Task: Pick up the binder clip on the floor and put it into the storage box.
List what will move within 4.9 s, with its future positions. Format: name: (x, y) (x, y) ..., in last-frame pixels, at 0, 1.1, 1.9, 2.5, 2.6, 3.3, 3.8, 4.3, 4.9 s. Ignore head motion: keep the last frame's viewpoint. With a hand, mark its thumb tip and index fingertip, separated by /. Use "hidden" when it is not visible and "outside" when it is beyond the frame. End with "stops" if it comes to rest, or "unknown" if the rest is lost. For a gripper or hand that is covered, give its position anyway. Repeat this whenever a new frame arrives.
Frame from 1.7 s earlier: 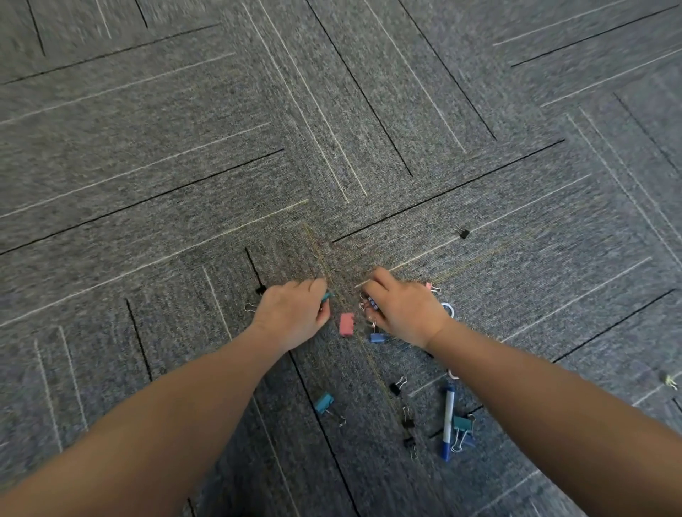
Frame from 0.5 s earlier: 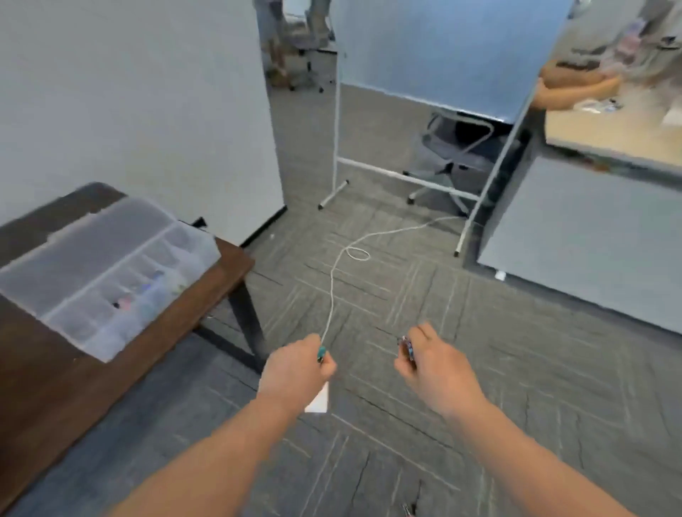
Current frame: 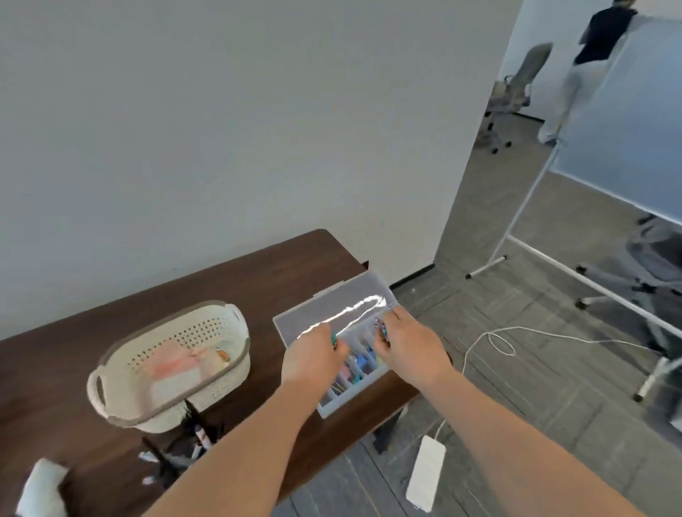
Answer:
bunch of binder clips with a teal one: (334, 341) (356, 367) hidden hidden hidden hidden hidden hidden hidden
bunch of binder clips with a blue one: (383, 332) (371, 340) hidden hidden hidden hidden hidden hidden hidden
left hand: (337, 335)/(330, 338) (350, 340)/(345, 338) outside outside outside outside outside outside outside
right hand: (377, 326)/(383, 320) (369, 343)/(358, 334) outside outside outside outside outside outside outside

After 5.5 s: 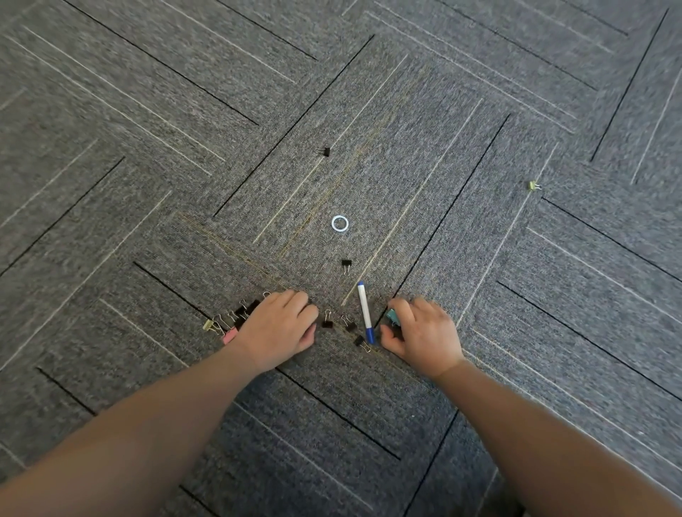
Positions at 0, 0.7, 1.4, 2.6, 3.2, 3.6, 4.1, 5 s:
teal binder clip: (268, 351) (268, 351) (264, 333) (269, 347) stops
large dark teal binder clip: (393, 317) (340, 312) (323, 317) (340, 288) hidden hidden hidden hidden
bunch of black binder clips: (352, 328) (326, 323) hidden (361, 320) stops
small teal binder clip: hidden (269, 293) hidden (257, 335) stops
white pen with blue cap: (365, 311) (359, 288) (413, 288) stops
left hand: (312, 325)/(305, 319) (269, 309)/(250, 313) (281, 329)/(272, 283) (247, 301)/(234, 313) unknown
right hand: (386, 324)/(395, 309) (341, 308)/(336, 315) (308, 311)/(328, 260) (320, 272)/(337, 287) unknown

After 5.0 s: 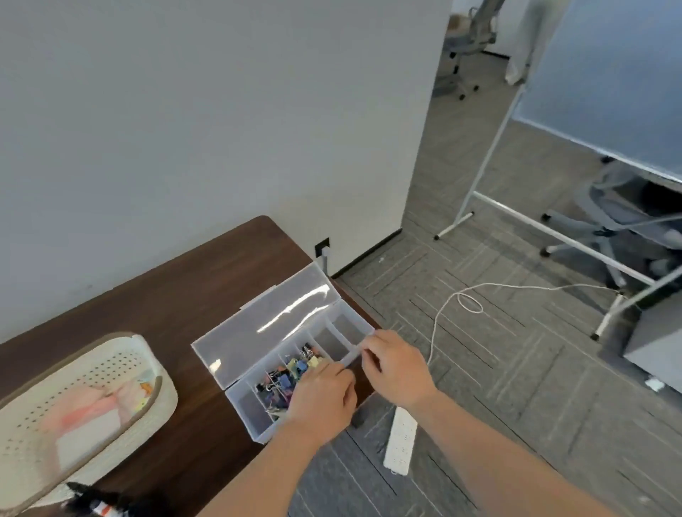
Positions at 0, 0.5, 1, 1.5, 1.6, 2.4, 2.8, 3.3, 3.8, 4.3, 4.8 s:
left hand: (352, 382)/(353, 389) outside outside outside outside outside outside outside outside outside outside
right hand: (364, 353)/(363, 356) outside outside outside outside outside outside outside outside outside outside

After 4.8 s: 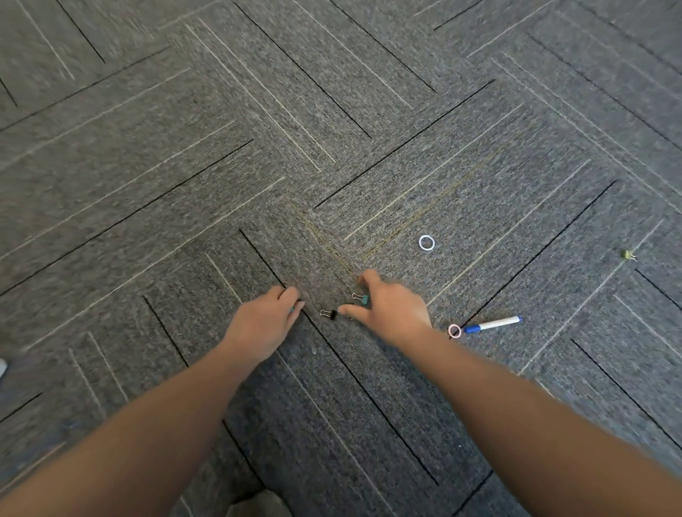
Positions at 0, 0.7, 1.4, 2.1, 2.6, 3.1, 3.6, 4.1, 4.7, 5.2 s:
left hand: (297, 305)/(288, 305) (302, 291)/(289, 294) (276, 322)/(283, 309) (301, 337)/(290, 327) (284, 337)/(280, 335) (398, 223)/(390, 223) (548, 236)/(544, 236) (548, 240)/(547, 240) unknown
right hand: (342, 307)/(366, 289) (345, 311)/(346, 312) (339, 324)/(338, 307) (367, 295)/(370, 297) (334, 321)/(334, 333) (547, 255)/(563, 266) (654, 268)/(647, 241) (621, 270)/(619, 258) unknown

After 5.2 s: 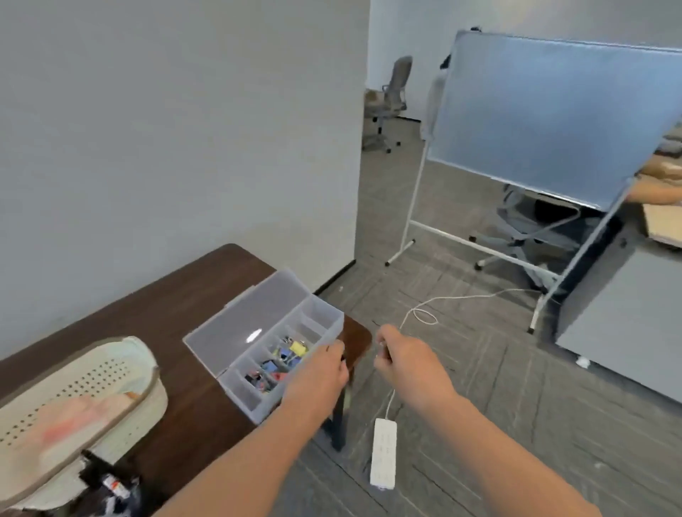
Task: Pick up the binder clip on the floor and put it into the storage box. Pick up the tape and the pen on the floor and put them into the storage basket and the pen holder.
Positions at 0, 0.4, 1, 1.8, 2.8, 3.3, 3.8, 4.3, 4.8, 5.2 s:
white pen with blue cap: outside outside outside outside outside outside outside outside (489, 432) (223, 317)
left hand: (343, 358)/(341, 355) (257, 353)/(258, 351) (269, 348)/(269, 337) (512, 455)/(504, 451) outside outside outside outside (438, 435)/(439, 424) (185, 353)/(190, 335)
right hand: (380, 353)/(380, 345) (278, 325)/(277, 323) (276, 329)/(269, 330) (542, 477)/(537, 470) outside outside outside outside (484, 432)/(489, 440) (214, 313)/(221, 322)

